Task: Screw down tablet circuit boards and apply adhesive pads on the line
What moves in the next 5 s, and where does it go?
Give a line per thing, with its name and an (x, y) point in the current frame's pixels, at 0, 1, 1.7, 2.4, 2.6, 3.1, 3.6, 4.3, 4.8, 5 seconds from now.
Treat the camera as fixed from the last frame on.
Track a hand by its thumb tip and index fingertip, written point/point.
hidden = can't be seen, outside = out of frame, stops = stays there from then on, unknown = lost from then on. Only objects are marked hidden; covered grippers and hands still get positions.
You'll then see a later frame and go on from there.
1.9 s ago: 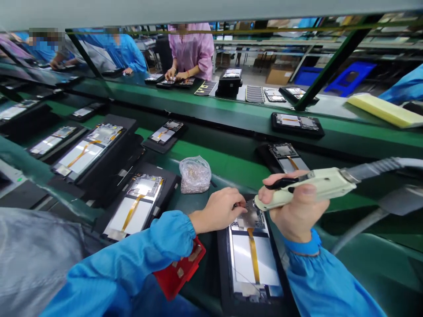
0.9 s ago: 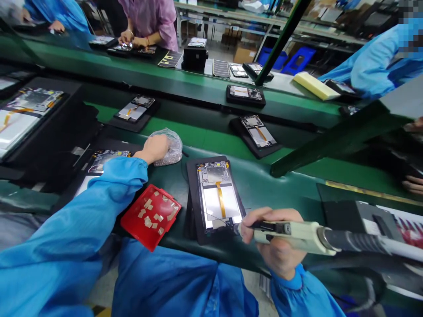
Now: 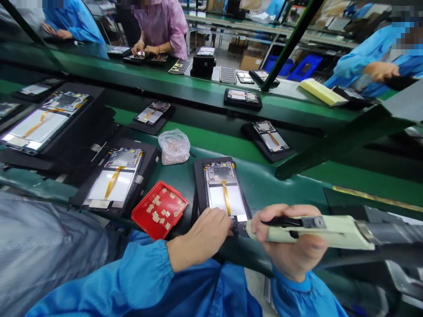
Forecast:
cream electric screwdriver: (311, 231) (275, 229) (323, 241) (293, 198) (285, 208) (275, 209) stops
open tablet on black foam pad: (225, 194) (225, 194) (224, 197) (271, 142) (257, 116) (254, 116) stops
left hand: (230, 229)/(226, 231) (204, 215)/(207, 218) (206, 222)/(199, 212) (229, 156)/(223, 158) (225, 128)/(222, 129) (188, 176)/(193, 177) (211, 163)/(210, 164) (205, 184)/(207, 187) (217, 205)/(218, 198) (215, 202)/(215, 194)
right hand: (310, 238)/(289, 215) (261, 237)/(256, 216) (322, 244)/(296, 214) (281, 189)/(277, 186) (273, 200)/(275, 197) (270, 196)/(270, 189) (219, 189)/(214, 187) (218, 200)/(218, 193) (218, 207)/(218, 204) (218, 208)/(218, 203)

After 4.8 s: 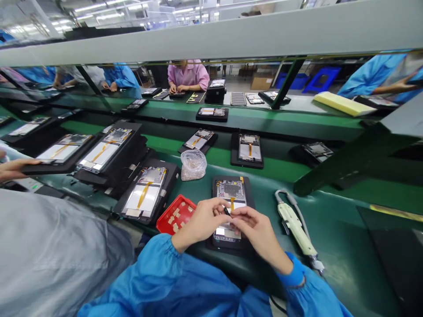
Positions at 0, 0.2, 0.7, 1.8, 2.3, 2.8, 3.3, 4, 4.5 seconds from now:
small black adhesive strip: (227, 212) (229, 211) (229, 217) (223, 219) (221, 219) (236, 227) (235, 235) stops
left hand: (231, 218)/(231, 211) (228, 214)/(228, 207) (222, 220)/(226, 222) (215, 225)/(218, 227) (212, 228)/(214, 233) (181, 221)/(180, 227) (191, 241)/(200, 238) (218, 252)/(227, 239) (218, 252)/(229, 239)
right hand: (231, 219)/(232, 218) (231, 220)/(231, 216) (226, 221)/(229, 221) (220, 224)/(223, 225) (217, 226)/(221, 227) (240, 233)/(236, 229) (240, 246)/(231, 240) (241, 249)/(229, 240) (240, 251)/(230, 241)

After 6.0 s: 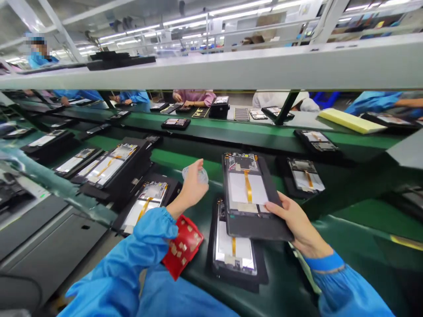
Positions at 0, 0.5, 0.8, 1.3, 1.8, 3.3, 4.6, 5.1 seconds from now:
cream electric screwdriver: (304, 264) (304, 264) (304, 264) (304, 264) (304, 264) (304, 264) (304, 264) (294, 246)
open tablet on black foam pad: (248, 188) (232, 232) stops
red tray of adhesive pads: (181, 247) (181, 247) (181, 247) (183, 241) (180, 219) stops
small black adhesive strip: hidden hidden (219, 249) (239, 220) (233, 233) (240, 257) stops
left hand: (211, 186)/(211, 173) (209, 220)/(208, 222) (209, 215)/(210, 213) (185, 217)/(190, 219) (222, 243)/(228, 245) (175, 227)/(181, 227) (227, 283)/(237, 269) (198, 180)/(196, 180)
right hand: (263, 203)/(259, 191) (251, 247)/(258, 227) (218, 254)/(215, 248) (230, 228)/(233, 229) (225, 242)/(232, 239) (243, 265)/(235, 262) (250, 276)/(238, 258) (293, 247)/(297, 242)

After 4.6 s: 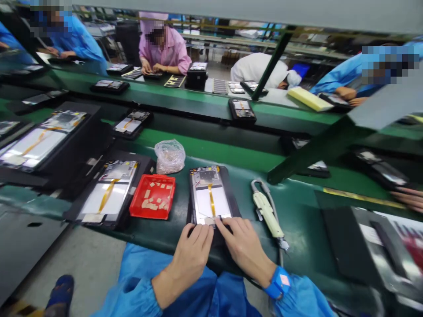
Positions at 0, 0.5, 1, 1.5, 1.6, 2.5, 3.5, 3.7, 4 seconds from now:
cream electric screwdriver: (268, 215) (263, 203) (301, 208) (290, 198) (291, 192) (231, 121) (230, 123) stops
left hand: (207, 243)/(217, 230) (175, 154)/(173, 154) (174, 158)/(171, 157) (172, 148)/(172, 148) (173, 148)/(172, 147) (206, 161)/(205, 164) (207, 167)/(208, 168) stops
right hand: (227, 233)/(217, 221) (263, 204)/(265, 199) (290, 206)/(297, 200) (273, 191)/(277, 189) (274, 185)/(277, 185) (227, 121)/(228, 121) (234, 121)/(226, 127) (233, 121)/(226, 127) (228, 124)/(223, 128)

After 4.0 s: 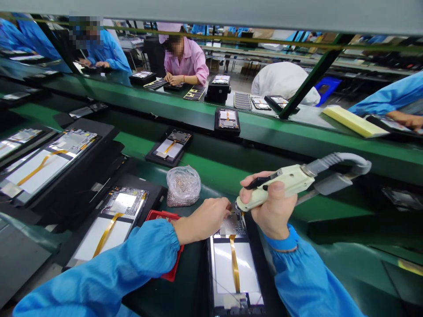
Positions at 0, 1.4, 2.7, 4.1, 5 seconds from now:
cream electric screwdriver: (278, 187) (310, 219) hidden hidden hidden
left hand: (227, 211)/(228, 216) (226, 225)/(233, 230) outside outside (219, 289)/(224, 286)
right hand: (274, 181)/(259, 178) (304, 208)/(282, 198) unknown

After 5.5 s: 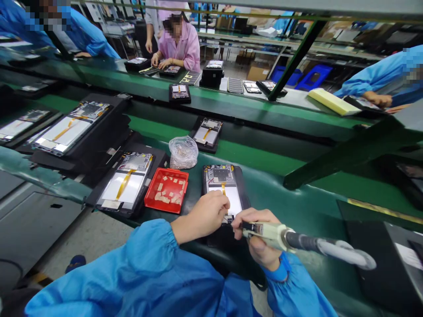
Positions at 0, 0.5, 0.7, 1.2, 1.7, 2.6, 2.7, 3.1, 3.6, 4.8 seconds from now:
cream electric screwdriver: (268, 233) (306, 221) (293, 231) (301, 227) (301, 227) (352, 231) (350, 220) (291, 219) (275, 225) (266, 229)
open tablet on black foam pad: (223, 194) (223, 194) (223, 194) (232, 200) (265, 143) (261, 142) stops
left hand: (223, 209)/(228, 213) (231, 207)/(229, 210) (211, 203)/(208, 205) (198, 216)/(196, 211) (201, 193)/(197, 194) (222, 199)/(221, 203) (223, 210)/(226, 213) (227, 232)/(230, 233) (224, 231)/(227, 235) (217, 228)/(221, 232)
right hand: (253, 242)/(247, 219) (293, 209)/(294, 212) (285, 218)/(290, 213) (257, 218)/(253, 219) (291, 169)/(283, 169) (344, 225)/(336, 219) (338, 222)/(345, 211) (272, 225)/(273, 205) (273, 234)/(258, 211) (261, 234)/(253, 214)

